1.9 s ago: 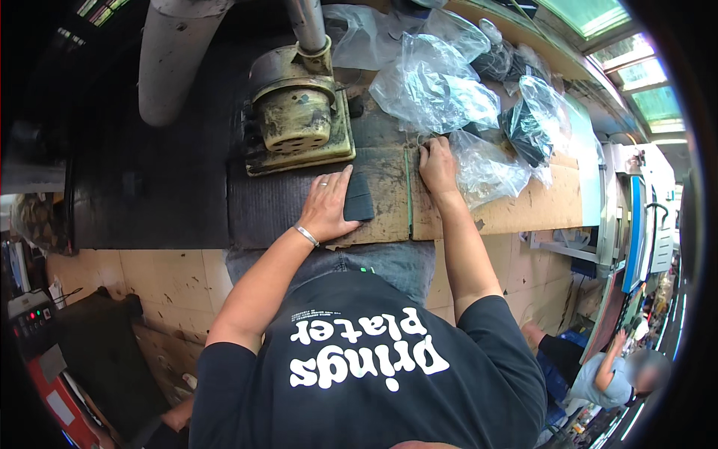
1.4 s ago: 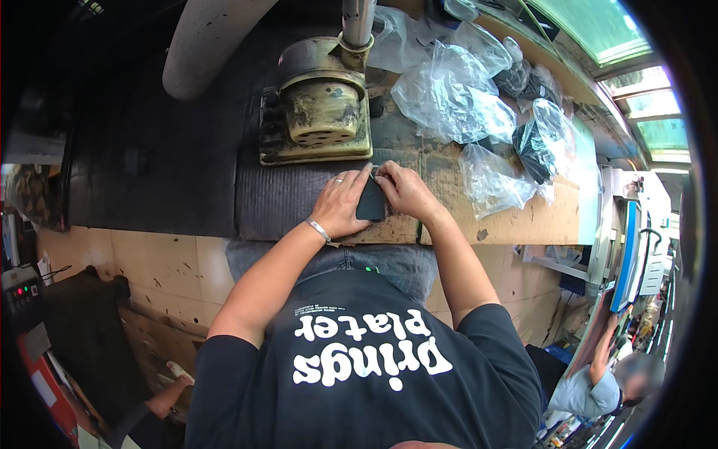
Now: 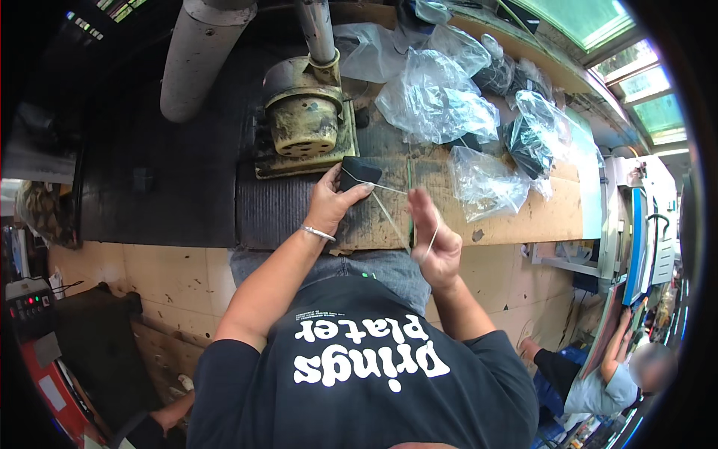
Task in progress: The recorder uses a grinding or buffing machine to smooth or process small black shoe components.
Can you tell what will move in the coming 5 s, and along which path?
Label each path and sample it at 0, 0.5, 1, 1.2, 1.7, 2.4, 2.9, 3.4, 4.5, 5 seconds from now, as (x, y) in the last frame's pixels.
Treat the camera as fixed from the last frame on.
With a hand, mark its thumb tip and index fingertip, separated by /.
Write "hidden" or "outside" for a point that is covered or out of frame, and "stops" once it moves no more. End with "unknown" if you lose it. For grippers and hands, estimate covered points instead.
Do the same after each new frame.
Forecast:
stack of black shoe components: (360, 174) (376, 218) (366, 217) (348, 201) (352, 205) (359, 211) (348, 210) (177, 170) (153, 179) (153, 179)
thin rubber band: (387, 202) (375, 204) (368, 215) (352, 205) (349, 207) hidden hidden hidden (153, 176) (153, 176)
left hand: (370, 189)/(354, 165) (365, 233)/(370, 184) (365, 239)/(358, 193) (359, 223)/(337, 177) (355, 228)/(344, 178) (370, 229)/(357, 182) (359, 230)/(339, 181) (192, 176)/(162, 168) (371, 222)/(366, 193) (381, 194)/(386, 180)
right hand: (410, 250)/(416, 206) (373, 178)/(365, 178) (385, 185)/(370, 202) (383, 217)/(374, 229) (390, 220)/(389, 203) (374, 201)/(375, 177) (377, 196)/(380, 172) (387, 228)/(385, 203) (433, 155)/(461, 134) (394, 205)/(388, 164)

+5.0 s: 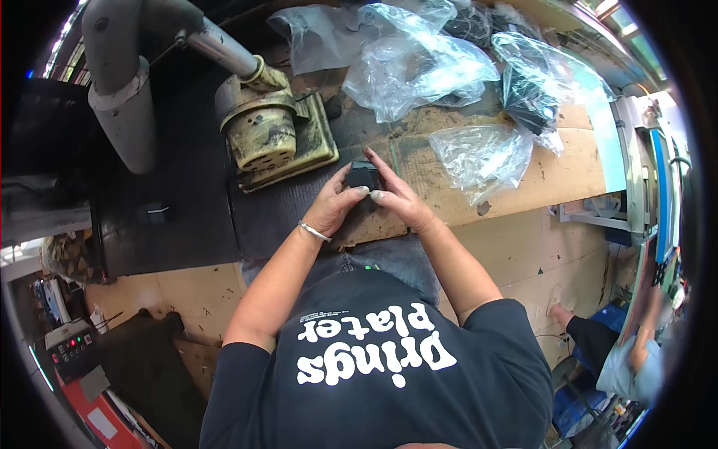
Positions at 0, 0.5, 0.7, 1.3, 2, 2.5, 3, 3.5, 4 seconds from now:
stack of black shoe components: (361, 176) (345, 197) (350, 194) (351, 203) (339, 185) (343, 187) (355, 207) stops
thin rubber band: hidden (340, 195) (343, 193) (348, 191) (368, 188) (356, 196) (377, 136) (398, 140) (398, 140)
left hand: (362, 186)/(369, 168) (326, 184)/(327, 177) (354, 222)/(321, 177) (365, 204)/(332, 171) (358, 204)/(314, 168) (355, 209)/(320, 167) (355, 232)/(343, 180) (357, 232)/(350, 183) (357, 234)/(349, 184)
right hand: (376, 196)/(367, 152) (356, 204)/(357, 178) (357, 197)/(360, 179) (354, 196)/(359, 192) (381, 166)/(379, 171) (375, 196)/(376, 182) (375, 135)/(378, 138) (365, 175)/(359, 166) (364, 177)/(355, 173)

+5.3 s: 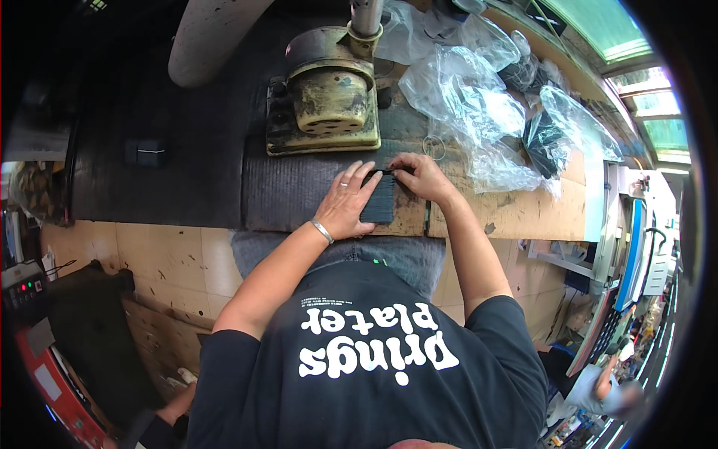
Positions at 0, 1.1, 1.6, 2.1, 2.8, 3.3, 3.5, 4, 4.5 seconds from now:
stack of black shoe components: (379, 201) (375, 188) (337, 206) (310, 185) (311, 175) (285, 182) (270, 167) (228, 110) (238, 74)
left hand: (371, 223)/(379, 172) (373, 204)/(370, 155) (320, 220)/(323, 182) (304, 203)/(296, 169) (314, 200)/(294, 163) (290, 204)/(286, 179) (275, 191)/(278, 174) (237, 124)/(239, 111) (252, 81)/(246, 61)
right hand: (399, 174)/(392, 166) (381, 203)/(388, 175) (339, 218)/(337, 188) (319, 208)/(317, 159) (317, 193)/(312, 148) (301, 197)/(299, 155) (285, 189)/(283, 148) (306, 196)/(307, 157) (318, 205)/(310, 178)

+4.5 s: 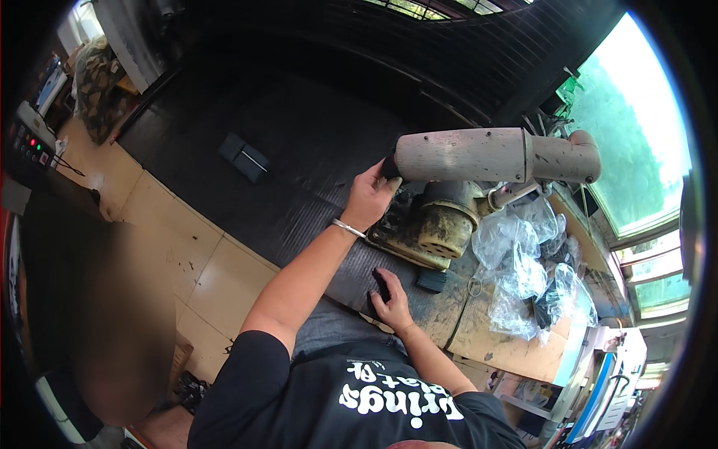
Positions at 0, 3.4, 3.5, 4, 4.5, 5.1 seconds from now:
stack of black shoe components: (389, 167) (368, 177) (372, 185) (374, 189) (375, 143) (356, 212)
left hand: (399, 181)/(400, 161) (377, 190)/(380, 177) (381, 195)/(383, 181) (383, 199)/(387, 186) (379, 165)/(382, 154) (364, 221)/(365, 201)

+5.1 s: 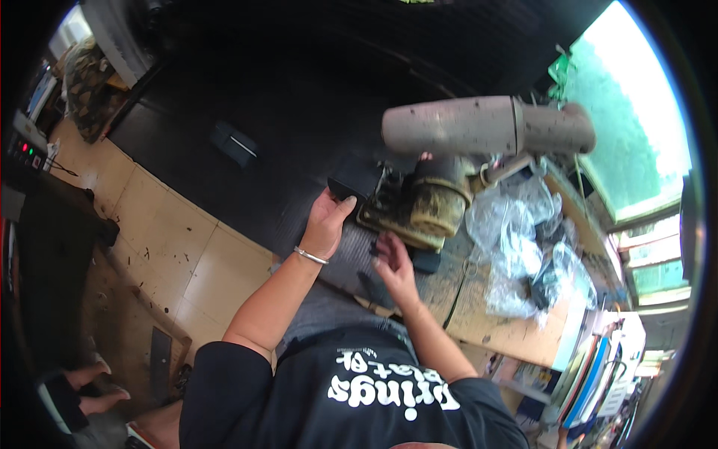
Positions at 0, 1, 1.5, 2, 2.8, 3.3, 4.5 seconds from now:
stack of black shoe components: (346, 191) (361, 241) (365, 235) (374, 238) (372, 239) (347, 248) (350, 241)
left hand: (354, 199)/(354, 179) (347, 248)/(351, 218) (342, 242)/(340, 212) (319, 288)/(330, 264) (337, 262)/(342, 253) (327, 269)/(334, 263) (331, 268)/(341, 259)
right hand: (373, 264)/(388, 234) (359, 255)/(368, 227) (366, 247)/(373, 225) (376, 249)/(386, 227) (375, 251)/(385, 227) (359, 256)/(362, 234) (355, 256)/(360, 226)

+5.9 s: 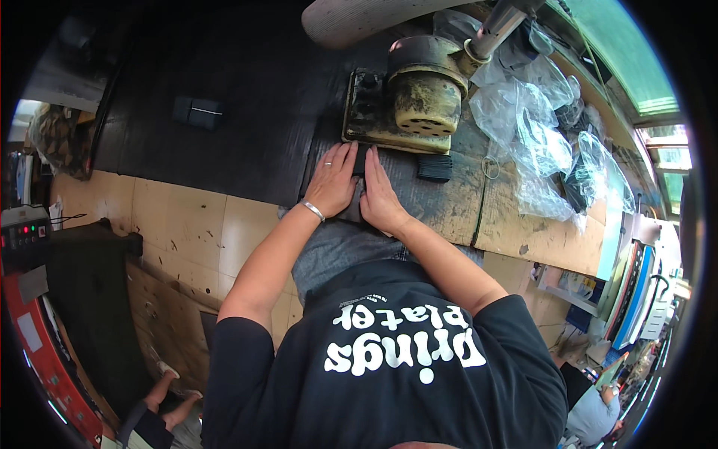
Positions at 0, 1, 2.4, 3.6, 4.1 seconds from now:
stack of black shoe components: (435, 167) (433, 172) (430, 196) (370, 154) (304, 63)
left hand: (355, 179)/(355, 143) (407, 200)/(415, 159) (415, 213)/(422, 176) (366, 176)/(375, 164) (304, 82)/(308, 73)
right hand: (370, 192)/(374, 151) (441, 185)/(447, 159) (429, 214)/(441, 175) (379, 178)/(385, 150) (405, 196)/(405, 181)

